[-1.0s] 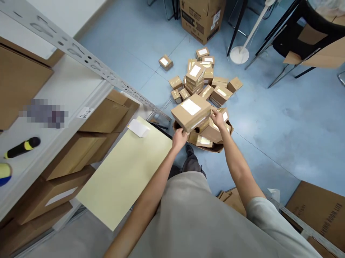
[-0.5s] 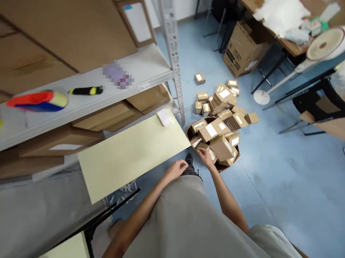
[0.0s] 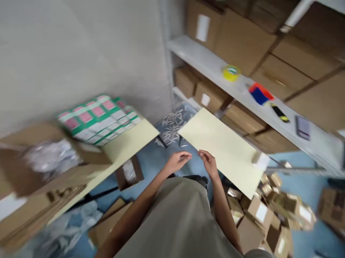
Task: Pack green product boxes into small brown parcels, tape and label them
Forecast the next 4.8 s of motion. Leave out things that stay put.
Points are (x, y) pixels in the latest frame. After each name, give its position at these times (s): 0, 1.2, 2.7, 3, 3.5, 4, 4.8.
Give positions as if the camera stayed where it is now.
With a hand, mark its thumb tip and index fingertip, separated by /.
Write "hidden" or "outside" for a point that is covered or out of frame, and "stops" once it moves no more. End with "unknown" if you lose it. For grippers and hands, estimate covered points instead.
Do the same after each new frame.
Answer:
green product box with pink picture: (109, 107) (109, 107) (176, 150) (184, 148) (215, 136) (224, 132) (231, 129)
left hand: (190, 158)/(192, 158) (109, 122)/(113, 123) (159, 139)/(159, 131) (175, 136)/(177, 134) (202, 131)/(203, 136) (212, 131)/(213, 133) (225, 137)/(219, 133)
right hand: (200, 153)/(198, 152) (110, 119)/(114, 113) (182, 164)/(186, 158) (194, 162)/(197, 155) (236, 137)/(235, 134) (243, 125)/(239, 125) (248, 125)/(243, 126)

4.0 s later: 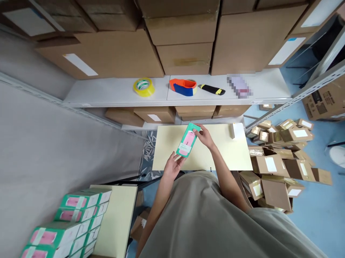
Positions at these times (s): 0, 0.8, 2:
left hand: (175, 151)/(179, 151) (186, 155)/(178, 157) (187, 155)/(176, 147)

